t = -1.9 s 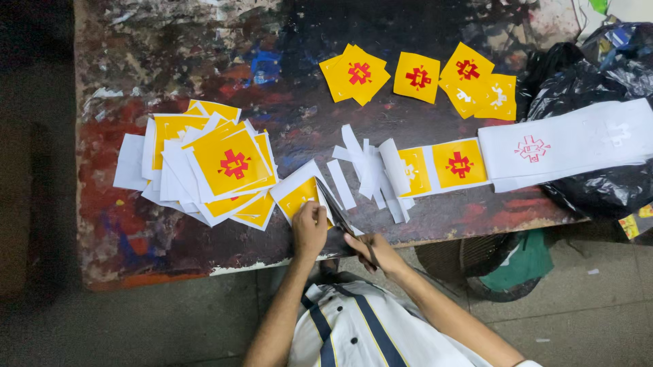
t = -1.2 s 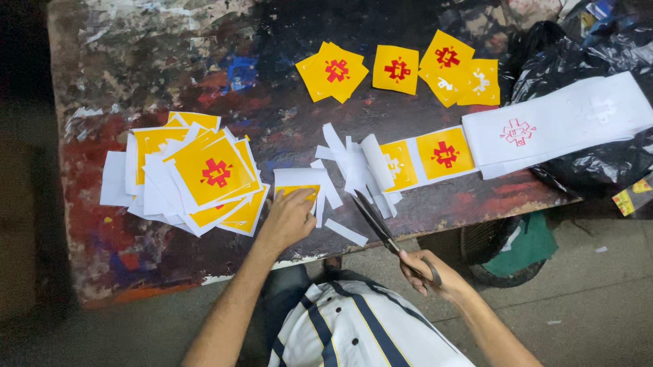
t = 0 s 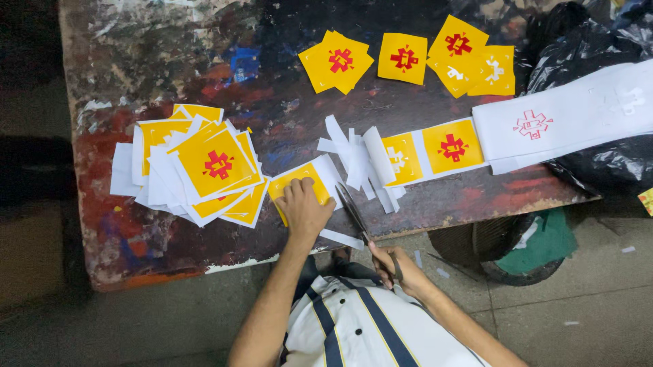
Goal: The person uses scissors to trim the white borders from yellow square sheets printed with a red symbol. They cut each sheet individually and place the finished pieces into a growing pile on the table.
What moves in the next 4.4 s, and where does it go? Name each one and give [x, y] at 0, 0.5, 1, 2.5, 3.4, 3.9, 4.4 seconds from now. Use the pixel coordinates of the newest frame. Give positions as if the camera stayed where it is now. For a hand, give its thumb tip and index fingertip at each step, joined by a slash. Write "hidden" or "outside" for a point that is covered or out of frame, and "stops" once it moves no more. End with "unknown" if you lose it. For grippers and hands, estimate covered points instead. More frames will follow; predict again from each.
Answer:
large metal scissors: [364, 234] [361, 236] [362, 235] [341, 242] [338, 235] [333, 223] [328, 213]
left hand: [329, 199]/[309, 183] [328, 186]/[312, 180] [314, 193]/[313, 173] [315, 199]/[305, 187] [314, 200]/[305, 186] [314, 201]/[304, 185] [314, 202]/[299, 175]
right hand: [373, 244]/[382, 270] [369, 247]/[378, 272] [367, 245]/[375, 269] [341, 254]/[349, 274] [337, 250]/[347, 270] [330, 234]/[343, 255] [324, 222]/[338, 242]

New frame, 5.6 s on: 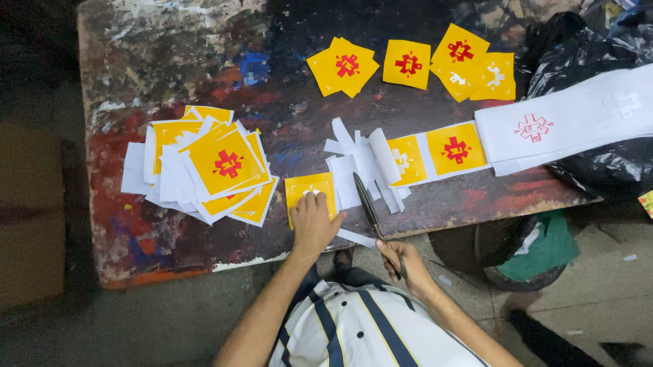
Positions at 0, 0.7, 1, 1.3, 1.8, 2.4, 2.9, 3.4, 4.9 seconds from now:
large metal scissors: [377, 227] [362, 231] [353, 242] [348, 241] [343, 236] [334, 231] [334, 229] [328, 218] [394, 221]
yellow square sheet with white symbol: [311, 199] [294, 192] [293, 197] [289, 196] [292, 193] [290, 195] [289, 195] [288, 195] [298, 110]
left hand: [343, 215]/[323, 199] [315, 193]/[311, 194] [313, 199]/[307, 191] [310, 192]/[307, 191] [310, 190]/[308, 191] [309, 191]/[309, 192] [309, 191]/[308, 191] [308, 191]/[308, 191] [308, 137]/[303, 121]
right hand: [380, 243]/[386, 262] [367, 252]/[378, 270] [357, 262]/[372, 279] [353, 261]/[368, 279] [344, 253]/[354, 271] [331, 240]/[343, 261] [331, 241]/[345, 261] [323, 228]/[342, 248] [396, 242]/[404, 260]

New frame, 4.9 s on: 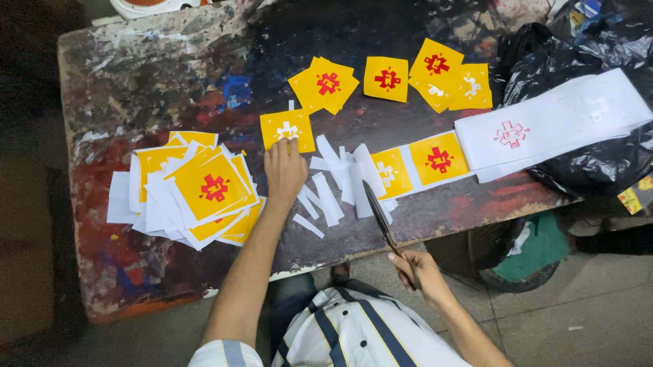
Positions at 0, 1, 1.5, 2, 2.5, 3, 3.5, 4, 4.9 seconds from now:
large metal scissors: [388, 234] [395, 239] [391, 238] [389, 243] [390, 245] [369, 240] [369, 239] [376, 238] [373, 244]
yellow square sheet with white symbol: [287, 133] [290, 135] [290, 135] [313, 92] [313, 83] stops
yellow square sheet with red symbol: [213, 188] [213, 188] [213, 188] [213, 188] [213, 188] [219, 192] [216, 193] [245, 190] [310, 201]
left hand: [299, 157]/[293, 142] [335, 218]/[307, 195] [320, 195]/[309, 180] [301, 100]/[299, 98] [251, 169]/[234, 153] [224, 185]/[210, 174] [219, 187]/[201, 168] [235, 185]/[230, 174] [341, 211]/[326, 199]
right hand: [392, 256]/[401, 273] [402, 264]/[412, 282] [396, 262]/[406, 279] [395, 267]/[405, 285] [395, 265]/[404, 282] [379, 262]/[392, 277] [379, 261]/[392, 276] [385, 261]/[396, 276] [378, 260]/[390, 278]

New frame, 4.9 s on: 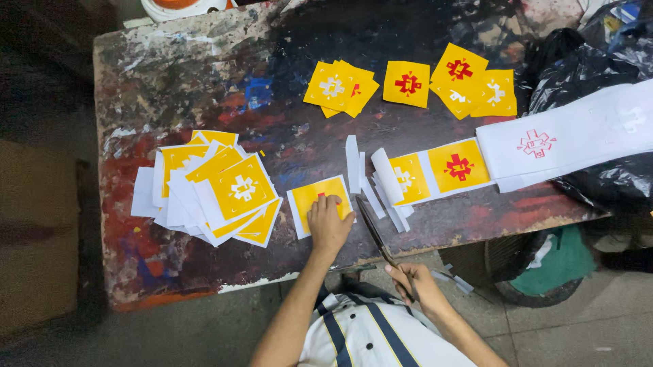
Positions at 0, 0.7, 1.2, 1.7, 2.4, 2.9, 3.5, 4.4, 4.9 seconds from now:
large metal scissors: [384, 250] [372, 250] [375, 252] [363, 254] [353, 242] [352, 241] [347, 225] [394, 233] [393, 232]
yellow square sheet with red symbol: [321, 204] [319, 201] [318, 201] [317, 202] [316, 202] [316, 203] [316, 204] [345, 207] [345, 209]
left hand: [353, 214]/[338, 202] [340, 195]/[332, 193] [332, 200]/[326, 188] [331, 198]/[327, 195] [331, 199]/[326, 198] [332, 201]/[327, 200] [331, 202]/[324, 198] [332, 224]/[336, 217] outside/[401, 366]
right hand: [388, 266]/[399, 285] [377, 267]/[387, 286] [379, 267]/[390, 288] [364, 270]/[372, 288] [354, 253]/[365, 277] [353, 255]/[366, 278] [345, 232]/[357, 255] [398, 250]/[404, 271] [396, 247]/[403, 269]

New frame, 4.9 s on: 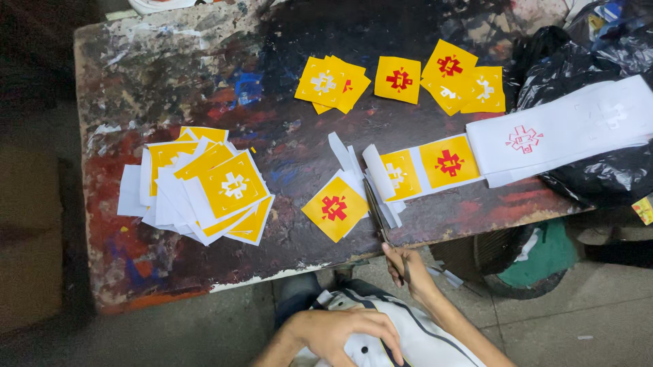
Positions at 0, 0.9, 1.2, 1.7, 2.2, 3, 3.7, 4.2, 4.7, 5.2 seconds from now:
large metal scissors: [383, 230] [384, 230] [385, 229] [372, 239] [364, 252] [349, 252] [359, 259] [359, 256] [346, 247] [343, 244]
yellow square sheet with red symbol: [335, 208] [334, 207] [322, 204] [311, 206] [307, 206] [299, 198] [305, 201] [305, 202] [304, 208] [305, 211]
left hand: outside/[393, 364] [362, 235]/[351, 216] [335, 230]/[333, 206] [344, 206]/[326, 198] [319, 201]/[315, 205] [301, 194]/[299, 196] [315, 200]/[311, 203] [315, 200]/[312, 204] [316, 202]/[313, 206] [315, 209]/[310, 214]
right hand: [386, 245]/[393, 266] [388, 243]/[396, 266] [387, 244]/[394, 266] [377, 253]/[385, 272] [370, 270]/[382, 289] [362, 257]/[367, 285] [364, 278]/[377, 297] [361, 272]/[376, 290] [346, 262]/[357, 282] [341, 259]/[358, 278]

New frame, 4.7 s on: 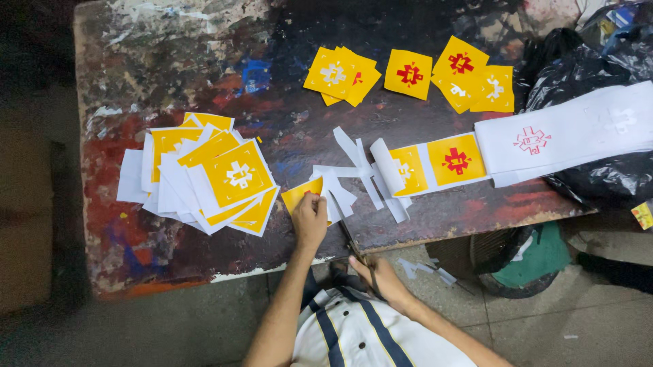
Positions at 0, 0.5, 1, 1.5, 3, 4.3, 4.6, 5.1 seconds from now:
large metal scissors: [353, 245] [350, 241] [348, 242] [347, 241] [378, 242] [367, 251] [357, 243] [351, 233]
left hand: [323, 197]/[320, 202] [322, 205]/[317, 210] [321, 205]/[317, 210] [321, 206]/[316, 210] [350, 209]/[329, 191] [326, 194]/[322, 190] stops
right hand: [353, 260]/[362, 279] [348, 256]/[363, 276] [346, 254]/[361, 272] [346, 256]/[362, 274] [385, 256]/[391, 278] [369, 266]/[380, 284] [357, 259]/[365, 275] [348, 243]/[361, 265]

